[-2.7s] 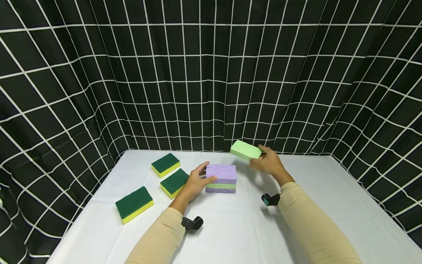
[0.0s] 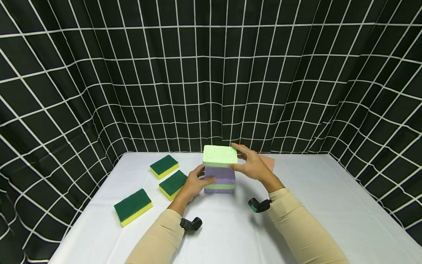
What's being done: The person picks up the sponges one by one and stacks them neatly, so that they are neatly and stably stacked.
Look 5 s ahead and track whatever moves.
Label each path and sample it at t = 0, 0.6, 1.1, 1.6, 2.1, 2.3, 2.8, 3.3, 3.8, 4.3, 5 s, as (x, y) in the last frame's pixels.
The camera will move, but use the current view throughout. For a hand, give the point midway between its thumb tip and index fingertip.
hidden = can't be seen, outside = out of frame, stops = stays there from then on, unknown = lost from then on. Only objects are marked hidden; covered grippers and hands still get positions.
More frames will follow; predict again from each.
light green sponge: (220, 155) (218, 165) (220, 168) stops
right hand: (234, 155) (232, 163) (233, 165) (233, 166) (235, 167) (235, 167) (235, 167) (235, 167) (239, 156) (248, 147) (268, 140)

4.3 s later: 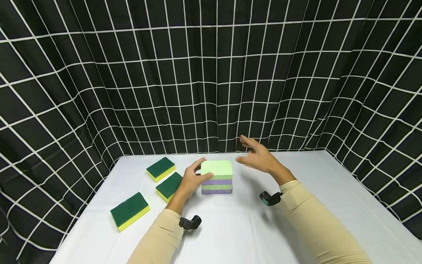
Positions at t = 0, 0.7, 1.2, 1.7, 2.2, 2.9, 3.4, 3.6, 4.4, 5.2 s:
orange sponge: (258, 162) (258, 162) (258, 162) (258, 162) (258, 160) (258, 160) (260, 160) (261, 160) (264, 153) (251, 148)
right hand: (243, 146) (264, 139) (272, 148) (272, 156) (270, 159) (271, 161) (275, 160) (276, 159) (279, 154) (267, 147)

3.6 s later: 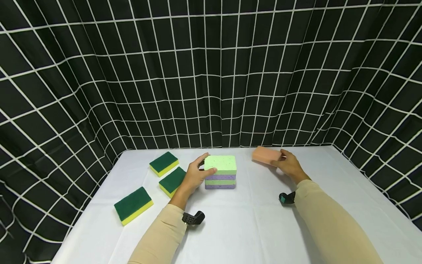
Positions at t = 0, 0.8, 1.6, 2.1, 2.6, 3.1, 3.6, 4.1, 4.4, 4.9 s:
orange sponge: (266, 156) (270, 149) (257, 144) (244, 142) (229, 146) (221, 153) (220, 159) stops
right hand: (281, 155) (284, 150) (272, 143) (258, 141) (244, 145) (235, 151) (234, 156) stops

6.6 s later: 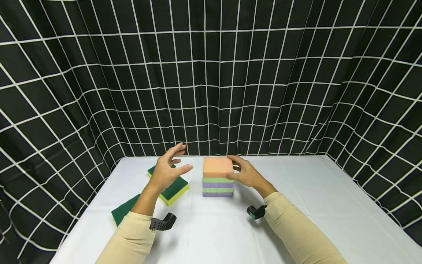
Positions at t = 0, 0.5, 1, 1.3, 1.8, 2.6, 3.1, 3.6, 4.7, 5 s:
green and yellow scouring sponge: (125, 210) (125, 210) (125, 210) (125, 210) (125, 210) (131, 211) (131, 199) (140, 187) (168, 171) (177, 168)
left hand: (191, 154) (169, 162) (147, 178) (137, 188) (129, 201) (125, 216) (124, 203) (133, 192) (162, 173) (172, 167)

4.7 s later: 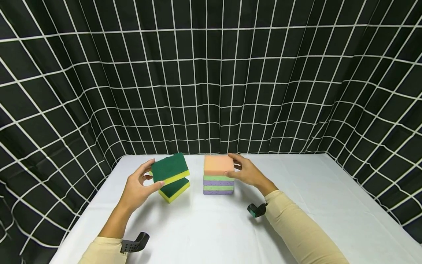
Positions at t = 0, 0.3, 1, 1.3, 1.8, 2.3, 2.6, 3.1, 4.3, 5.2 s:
green and yellow scouring sponge: (170, 169) (179, 165) (202, 156) (208, 155) (213, 156) (218, 158) stops
left hand: (163, 171) (173, 165) (195, 155) (201, 154) (207, 154) (212, 155) (212, 156) (213, 156) (214, 155) (209, 150)
right hand: (230, 164) (231, 164) (231, 164) (231, 164) (229, 164) (229, 165) (229, 164) (229, 163) (232, 153) (230, 155)

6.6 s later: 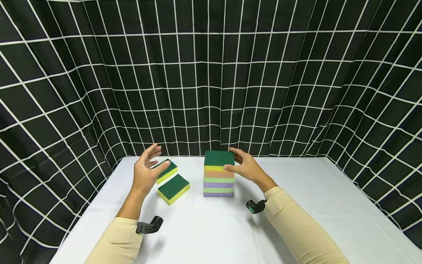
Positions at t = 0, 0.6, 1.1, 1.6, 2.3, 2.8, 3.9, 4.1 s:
green and yellow scouring sponge: (173, 188) (173, 188) (173, 188) (171, 189) (174, 190) (174, 183) (186, 160) (191, 153)
left hand: (166, 153) (162, 169) (166, 180) (171, 186) (171, 191) (168, 186) (177, 163) (181, 156)

